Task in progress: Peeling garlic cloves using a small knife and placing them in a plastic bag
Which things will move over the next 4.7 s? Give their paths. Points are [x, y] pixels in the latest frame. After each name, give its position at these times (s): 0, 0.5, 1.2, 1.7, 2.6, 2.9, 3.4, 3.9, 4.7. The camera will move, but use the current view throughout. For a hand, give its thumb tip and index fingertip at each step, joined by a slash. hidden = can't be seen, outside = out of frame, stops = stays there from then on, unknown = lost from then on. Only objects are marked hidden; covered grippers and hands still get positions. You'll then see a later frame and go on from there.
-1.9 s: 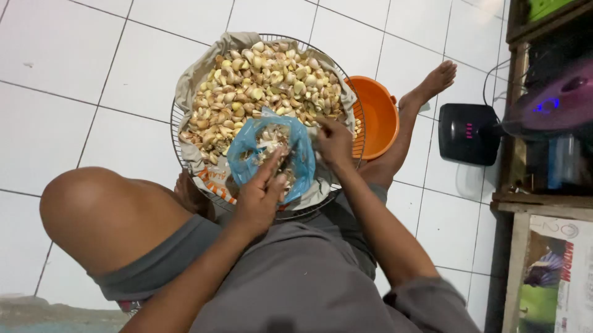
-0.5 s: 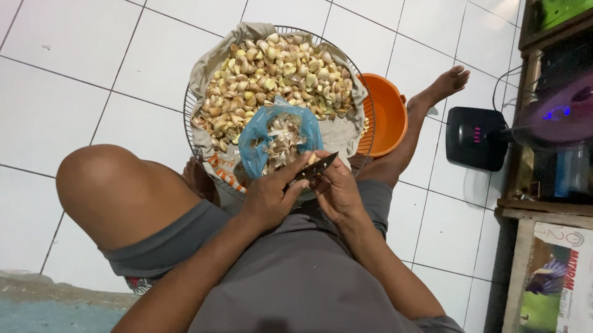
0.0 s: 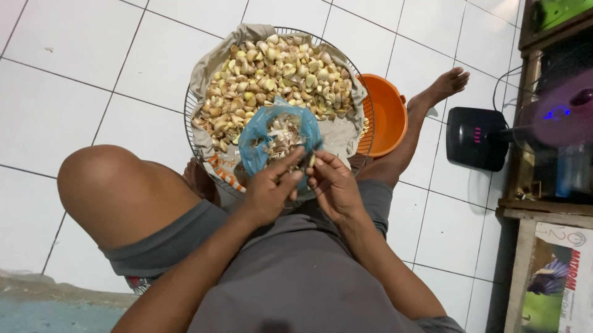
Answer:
small dark-bladed knife: [302, 163] [312, 167] [314, 170] [311, 168] [287, 151] [289, 147] [282, 155] [288, 149] [304, 164]
garlic clove: [312, 161] [315, 166] [314, 164] [312, 163] [330, 159] [387, 121] hidden hidden hidden
garlic clove: hidden hidden hidden hidden hidden hidden hidden [341, 84] [313, 150]
left hand: [296, 174]/[300, 149] [304, 179]/[311, 157] [303, 181]/[311, 159] [305, 181]/[309, 151] [283, 165]/[280, 136] [282, 165]/[287, 142] [288, 168]/[283, 172] [291, 159]/[277, 122] [298, 178]/[304, 150]
right hand: [316, 163]/[315, 156] [316, 164]/[312, 157] [319, 162]/[313, 157] [312, 166]/[312, 156] [325, 161]/[332, 151] [381, 125]/[390, 112] [318, 84]/[319, 67] [341, 88]/[345, 82] [314, 152]/[314, 143]

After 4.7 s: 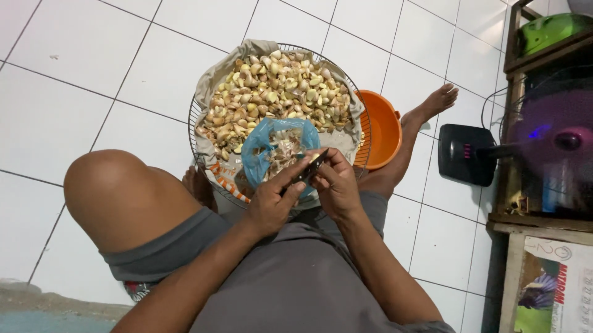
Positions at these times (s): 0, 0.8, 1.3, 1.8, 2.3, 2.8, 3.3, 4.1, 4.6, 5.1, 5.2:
garlic clove: [315, 158] [316, 167] [314, 165] [313, 168] [311, 171] [311, 173] [308, 174] [305, 168] [309, 162] stops
left hand: [303, 184]/[309, 157] [308, 183]/[315, 162] [302, 177]/[310, 156] [293, 176]/[300, 155] [301, 181]/[308, 166] [301, 182]/[310, 167] [298, 180]/[305, 165] [290, 173]/[294, 156] [303, 182]/[306, 157] [297, 180]/[306, 162] [296, 179]/[306, 162]
right hand: [316, 161]/[317, 152] [316, 173]/[320, 168] [313, 169]/[311, 160] [315, 171]/[312, 165] [314, 172]/[316, 168] [314, 176]/[318, 168] [310, 170]/[307, 165] [303, 171]/[303, 167] [312, 168]/[307, 166] [309, 168]/[302, 165] [310, 168]/[301, 165]

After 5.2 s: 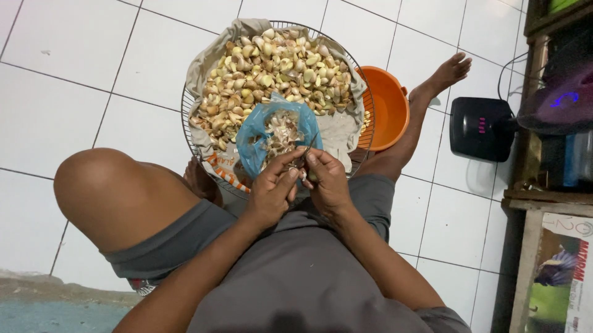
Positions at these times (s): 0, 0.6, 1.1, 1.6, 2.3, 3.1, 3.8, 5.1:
small dark-bladed knife: [302, 162] [281, 152] [272, 168] [283, 162] [289, 165] [289, 162] [280, 150] [280, 197]
garlic clove: [308, 152] [333, 142] hidden hidden hidden hidden hidden hidden
plump garlic clove: hidden hidden [375, 121] [298, 141] [303, 144] [301, 145] [311, 145] hidden
left hand: [292, 168]/[302, 149] [284, 166]/[282, 140] [289, 164]/[287, 164] [287, 168]/[279, 132] [294, 170]/[289, 134] [288, 168]/[287, 137] [280, 157]/[282, 131] [295, 157]/[282, 140]
right hand: [309, 155]/[300, 151] [335, 144]/[332, 138] [370, 127]/[376, 108] [306, 141]/[298, 130] [311, 149]/[306, 136] [304, 155]/[304, 140] [321, 145]/[308, 137] [345, 97]/[348, 87]

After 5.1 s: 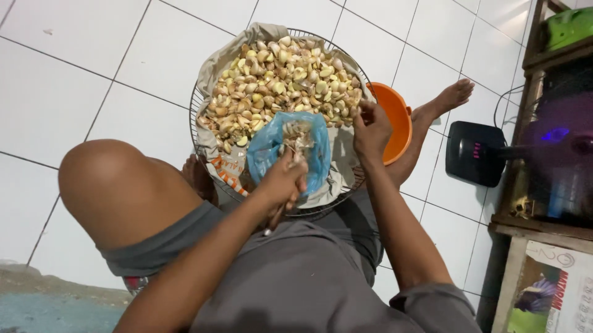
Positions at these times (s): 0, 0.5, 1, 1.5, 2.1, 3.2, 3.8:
small dark-bladed knife: [283, 203] [287, 163] [292, 170] [299, 174] [302, 165] [292, 160] [289, 160]
garlic clove: [357, 111] [310, 146] [307, 153] [309, 157] [317, 156] [312, 163] [362, 154]
left hand: [303, 165]/[290, 146] [290, 170]/[286, 144] [300, 174]/[305, 150] [298, 172]/[307, 155] [305, 175]/[301, 144] [290, 166]/[294, 147] [290, 169]/[287, 147]
right hand: [357, 111]/[361, 101] [311, 152]/[314, 139] [305, 156]/[310, 144] [311, 160]/[316, 153] [313, 163]/[317, 148] [312, 168]/[314, 153] [368, 150]/[365, 145]

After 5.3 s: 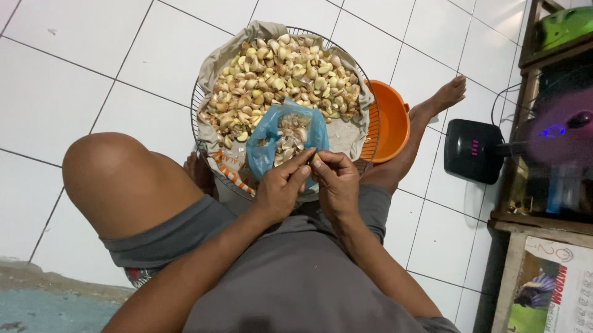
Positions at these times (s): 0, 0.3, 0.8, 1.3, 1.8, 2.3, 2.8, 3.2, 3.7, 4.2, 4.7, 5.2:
small dark-bladed knife: [309, 159] [307, 159] [298, 161] [306, 172] [303, 166] [296, 165] [304, 173] [306, 169] [291, 157] [293, 159] [290, 156] [307, 169]
garlic clove: [315, 156] [312, 158] [311, 170] [318, 158] [311, 164] [312, 163] [320, 162] [319, 163] hidden hidden hidden hidden
garlic clove: hidden hidden hidden hidden hidden hidden hidden hidden hidden [332, 85] [336, 85] [321, 149]
left hand: [305, 167]/[311, 150] [302, 165]/[307, 150] [301, 162]/[303, 143] [316, 177]/[321, 150] [303, 166]/[310, 146] [303, 169]/[301, 143] [311, 175]/[316, 150] [309, 171]/[315, 150] [289, 162]/[285, 138] [296, 166]/[296, 140] [289, 162]/[288, 134] [308, 174]/[310, 142]
right hand: [315, 162]/[319, 155] [316, 162]/[317, 155] [310, 169]/[314, 158] [325, 159]/[320, 154] [317, 162]/[314, 159] [318, 165]/[315, 153] [321, 166]/[323, 152] [318, 165]/[319, 146] [384, 137]/[384, 125] [331, 90]/[329, 77] [334, 90]/[343, 76] [323, 155]/[331, 138]

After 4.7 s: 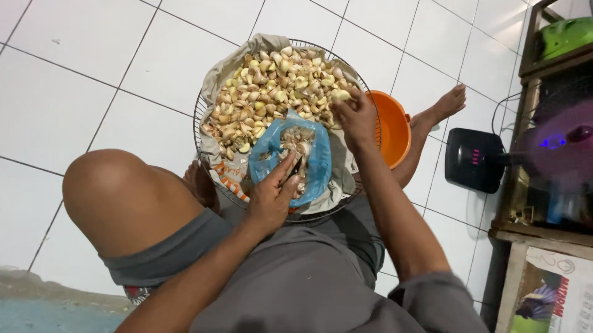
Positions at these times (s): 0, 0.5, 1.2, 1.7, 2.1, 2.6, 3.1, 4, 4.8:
small dark-bladed knife: [295, 168] [311, 181] [312, 190] [318, 187] [295, 172] [314, 189] [300, 175] [311, 180] [306, 183]
garlic clove: [340, 95] [325, 160] [323, 168] [322, 180] [314, 177] [321, 183] [318, 180] [319, 171] [321, 172]
left hand: [294, 174]/[293, 146] [313, 187]/[315, 155] [316, 198]/[322, 167] [317, 194]/[325, 170] [294, 176]/[298, 153] [315, 194]/[322, 169] [301, 179]/[305, 157] [307, 186]/[315, 168] [308, 188]/[314, 167]
right hand: [339, 101]/[347, 87] [327, 166]/[336, 149] [328, 170]/[320, 162] [326, 175]/[321, 171] [319, 175]/[312, 167] [325, 171]/[317, 166] [322, 177]/[317, 170] [325, 171]/[321, 166] [321, 174]/[322, 166]

